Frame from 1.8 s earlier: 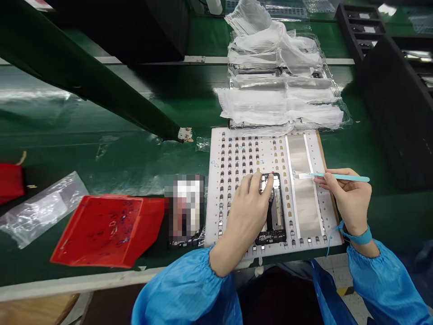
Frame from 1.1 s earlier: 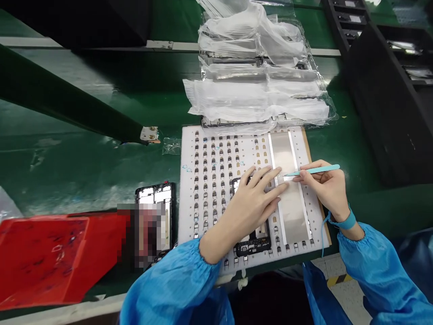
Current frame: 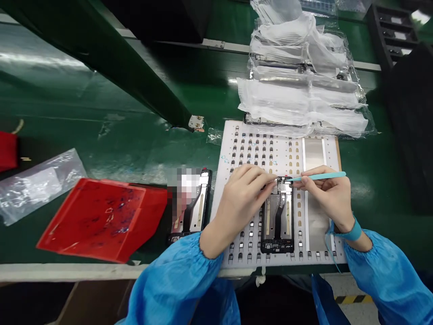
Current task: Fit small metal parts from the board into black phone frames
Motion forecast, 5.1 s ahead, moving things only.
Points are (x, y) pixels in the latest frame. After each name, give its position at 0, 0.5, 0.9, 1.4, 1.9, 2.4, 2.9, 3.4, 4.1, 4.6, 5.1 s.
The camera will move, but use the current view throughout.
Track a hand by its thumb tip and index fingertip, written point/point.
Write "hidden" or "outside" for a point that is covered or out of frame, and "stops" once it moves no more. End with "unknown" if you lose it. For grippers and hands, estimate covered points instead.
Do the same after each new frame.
teal tweezers: (317, 177) (314, 175) (314, 175) (315, 182) (312, 186) (310, 187) (336, 186) (394, 186) (403, 189) (394, 185) (386, 182)
black phone frame: (277, 215) (277, 215) (278, 215) (278, 215) (277, 216) (278, 215) (275, 217) (287, 199) (344, 117) stops
black phone frame: (191, 206) (191, 206) (191, 206) (191, 206) (191, 206) (191, 206) (191, 206) hidden hidden (197, 187) (201, 188)
left hand: (272, 183)/(276, 179) (273, 182)/(281, 177) (271, 184)/(283, 178) (271, 183)/(283, 178) (273, 184)/(282, 178) (271, 183)/(283, 177) (268, 194)/(289, 185) (277, 185)/(300, 175) (342, 119)/(344, 105) (213, 193)/(191, 173) (204, 201)/(186, 181)
right hand: (302, 178)/(303, 177) (300, 176)/(301, 176) (299, 175)/(301, 176) (299, 182)/(299, 181) (298, 186)/(296, 185) (299, 188)/(296, 187) (324, 181)/(320, 182) (386, 179)/(375, 178) (393, 180)/(384, 178) unknown

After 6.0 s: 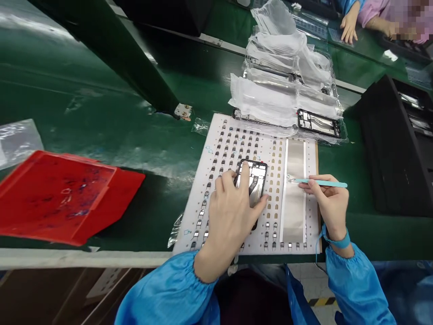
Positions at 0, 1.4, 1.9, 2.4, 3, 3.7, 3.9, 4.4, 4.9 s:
teal tweezers: (319, 182) (277, 204) (278, 214) (262, 226) (254, 190) (251, 184) (250, 184) (251, 185) (315, 192)
black phone frame: (249, 191) (223, 207) (220, 206) (222, 209) (222, 209) (218, 215) (217, 216) (219, 217) (216, 215)
left hand: (259, 194)/(245, 166) (225, 213)/(214, 192) (231, 217)/(240, 215) (214, 218)/(216, 224) (5, 205)/(26, 208) (204, 182)/(222, 173) (205, 183)/(221, 175) (209, 191)/(224, 179) (210, 186)/(226, 176)
right hand: (311, 181)/(311, 180) (261, 205)/(266, 205) (264, 214)/(268, 213) (245, 222)/(250, 222) (236, 184)/(249, 186) (234, 180)/(243, 182) (233, 178)/(241, 181) (236, 181)/(241, 183) (301, 184)/(303, 186)

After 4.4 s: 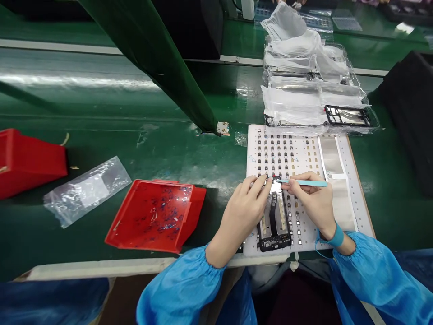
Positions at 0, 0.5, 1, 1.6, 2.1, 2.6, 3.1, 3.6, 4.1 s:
teal tweezers: (302, 182) (367, 181) (361, 171) (362, 171) (376, 180) (298, 174) (298, 174) (298, 179) (296, 182)
left hand: (262, 193)/(272, 181) (264, 189)/(274, 177) (323, 193)/(333, 181) (320, 194)/(331, 183) (286, 181)/(290, 184) (259, 186)/(266, 181) (261, 187)/(270, 177) stops
right hand: (289, 181)/(291, 182) (351, 175)/(351, 176) (350, 169)/(348, 171) (350, 171)/(348, 173) (350, 177)/(353, 177) (285, 175)/(288, 174) (285, 176)/(288, 175) (286, 181)/(286, 182) (286, 183)/(285, 184)

